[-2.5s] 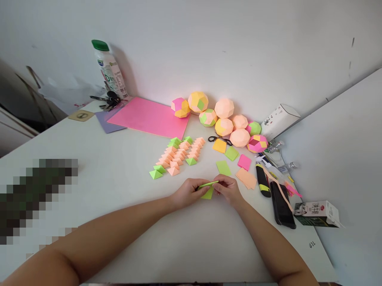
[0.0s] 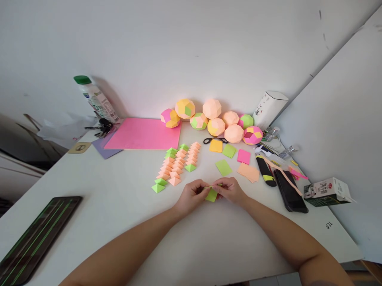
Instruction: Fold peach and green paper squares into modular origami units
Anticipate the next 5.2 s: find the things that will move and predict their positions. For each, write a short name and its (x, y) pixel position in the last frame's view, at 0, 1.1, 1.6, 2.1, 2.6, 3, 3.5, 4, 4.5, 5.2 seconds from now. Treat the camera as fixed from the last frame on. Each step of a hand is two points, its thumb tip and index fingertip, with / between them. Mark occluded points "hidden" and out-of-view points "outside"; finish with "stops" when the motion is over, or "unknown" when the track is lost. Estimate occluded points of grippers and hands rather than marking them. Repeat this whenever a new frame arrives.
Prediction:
green origami paper square: (211, 194) (208, 196) (211, 195) (209, 191) (208, 188) (210, 188) (211, 190) (214, 192) (210, 184) (209, 188)
left hand: (211, 188)/(210, 192) (210, 189)/(208, 192) (211, 190)/(208, 192) (206, 184)/(204, 188) (205, 180)/(212, 183) (208, 184)/(209, 179) (211, 187)/(209, 178) (212, 191)/(211, 177) (211, 188)/(207, 173) (207, 185)/(203, 184)
right hand: (213, 188)/(212, 189) (213, 188)/(214, 191) (214, 190)/(214, 191) (220, 180)/(221, 182) (215, 184)/(213, 183) (214, 184)/(211, 179) (215, 182)/(213, 182) (215, 183)/(213, 180) (215, 187)/(215, 187) (213, 187)/(216, 187)

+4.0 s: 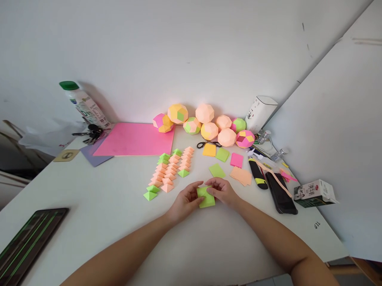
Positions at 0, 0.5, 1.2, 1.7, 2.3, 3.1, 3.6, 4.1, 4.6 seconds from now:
green origami paper square: (206, 197) (202, 189) (201, 194) stops
left hand: (204, 197)/(204, 182) (203, 193)/(200, 178) (198, 191)/(195, 190) (201, 194)/(204, 183) (200, 191)/(205, 185) (202, 195)/(204, 185) (205, 195)/(211, 196) (205, 195)/(210, 200) (204, 196)/(206, 204)
right hand: (207, 188)/(206, 185) (207, 192)/(208, 192) (205, 192)/(209, 192) (205, 195)/(207, 193) (207, 196)/(206, 191) (207, 191)/(211, 194) (208, 192)/(210, 187) stops

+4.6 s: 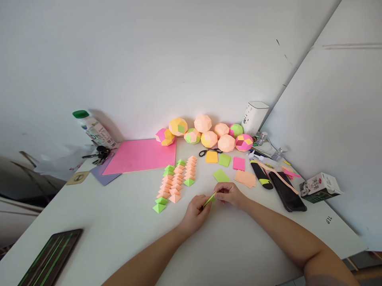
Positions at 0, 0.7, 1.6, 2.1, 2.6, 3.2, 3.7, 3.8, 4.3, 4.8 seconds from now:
left hand: (211, 201)/(214, 210) (211, 202)/(214, 210) (211, 202)/(214, 208) (212, 202)/(215, 201) (210, 199)/(211, 197) (210, 198)/(210, 201) (210, 198)/(210, 201) (210, 198)/(210, 201) (208, 198)/(205, 203) (207, 201)/(205, 206)

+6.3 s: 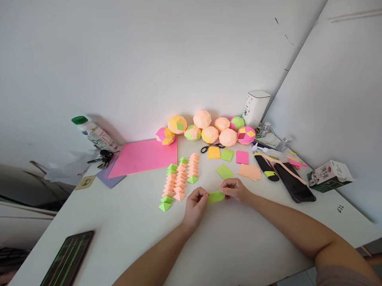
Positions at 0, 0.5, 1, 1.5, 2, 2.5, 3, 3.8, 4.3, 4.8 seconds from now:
left hand: (208, 194)/(206, 200) (209, 190)/(208, 195) (216, 198)/(213, 197) (212, 195)/(213, 192) (214, 197)/(216, 187) (214, 195)/(219, 189) (215, 196)/(220, 190) (214, 195)/(219, 194) (215, 194)/(215, 191) (214, 194)/(213, 192)
right hand: (220, 189)/(223, 193) (218, 193)/(221, 194) (217, 195)/(219, 196) (216, 198)/(221, 197) (217, 196)/(218, 196) (217, 193)/(219, 189) (218, 193)/(219, 191) (219, 190)/(216, 192) (217, 193)/(215, 191) (217, 193)/(214, 195)

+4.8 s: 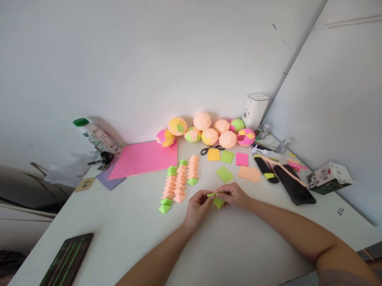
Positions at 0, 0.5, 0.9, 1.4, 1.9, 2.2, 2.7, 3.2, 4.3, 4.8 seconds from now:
left hand: (214, 196)/(213, 194) (212, 194)/(210, 198) (212, 195)/(210, 195) (215, 198)/(214, 201) (211, 196)/(209, 199) (213, 197)/(211, 200) (208, 190)/(206, 188) (208, 190)/(205, 186) (213, 197)/(211, 188) (214, 197)/(211, 189)
right hand: (217, 195)/(213, 197) (217, 195)/(214, 197) (216, 195)/(215, 197) (216, 198)/(217, 199) (220, 191)/(222, 192) (216, 197)/(217, 201) (217, 192)/(211, 192) (217, 194)/(210, 191) (216, 194)/(213, 192) (216, 195)/(213, 193)

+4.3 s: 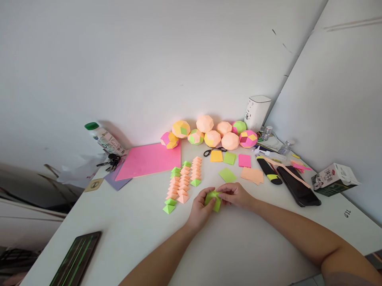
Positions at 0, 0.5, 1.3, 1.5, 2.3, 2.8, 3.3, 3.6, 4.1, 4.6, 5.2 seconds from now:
green origami paper square: (214, 200) (213, 201) (214, 200) (213, 200) (216, 202) (217, 203) (217, 203) (217, 204) (221, 206) (221, 207) (217, 195)
left hand: (216, 197)/(214, 189) (217, 198)/(214, 190) (215, 197)/(214, 190) (215, 198)/(214, 190) (213, 200)/(216, 193) (217, 197)/(218, 199) (216, 196)/(213, 200) (217, 196)/(214, 201) (220, 199)/(209, 208) (218, 197)/(217, 202) (215, 194)/(212, 195)
right hand: (219, 195)/(216, 193) (219, 196)/(216, 194) (219, 198)/(216, 199) (219, 198)/(216, 198) (219, 199)/(217, 201) (220, 198)/(220, 200) stops

